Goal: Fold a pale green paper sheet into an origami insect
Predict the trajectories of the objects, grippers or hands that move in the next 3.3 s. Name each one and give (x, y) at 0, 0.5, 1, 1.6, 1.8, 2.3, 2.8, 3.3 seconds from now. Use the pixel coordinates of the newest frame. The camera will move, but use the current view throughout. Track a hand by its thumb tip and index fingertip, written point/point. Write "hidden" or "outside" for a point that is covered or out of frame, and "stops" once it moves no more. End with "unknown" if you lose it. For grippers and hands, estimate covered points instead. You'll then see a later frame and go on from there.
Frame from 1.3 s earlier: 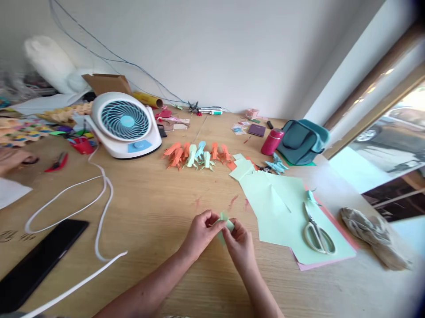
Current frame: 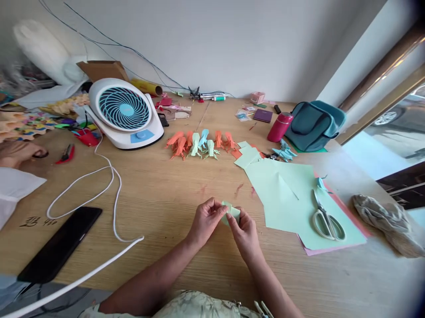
small folded pale green paper: (230, 213) (229, 214) (231, 215) (236, 231) (237, 235) (235, 236) (235, 234) (232, 232)
left hand: (228, 207)/(221, 215) (224, 204)/(219, 215) (230, 214)/(227, 206) (229, 227)/(232, 227) (229, 233)/(231, 233) (230, 232)/(233, 231) (231, 233)/(228, 237) (227, 235)/(226, 239)
right hand: (227, 214)/(230, 221) (227, 215)/(230, 223) (228, 216)/(234, 225) (237, 231)/(243, 237) (238, 237)/(242, 241) (241, 234)/(235, 230) (240, 234)/(237, 240) (237, 235)/(234, 241)

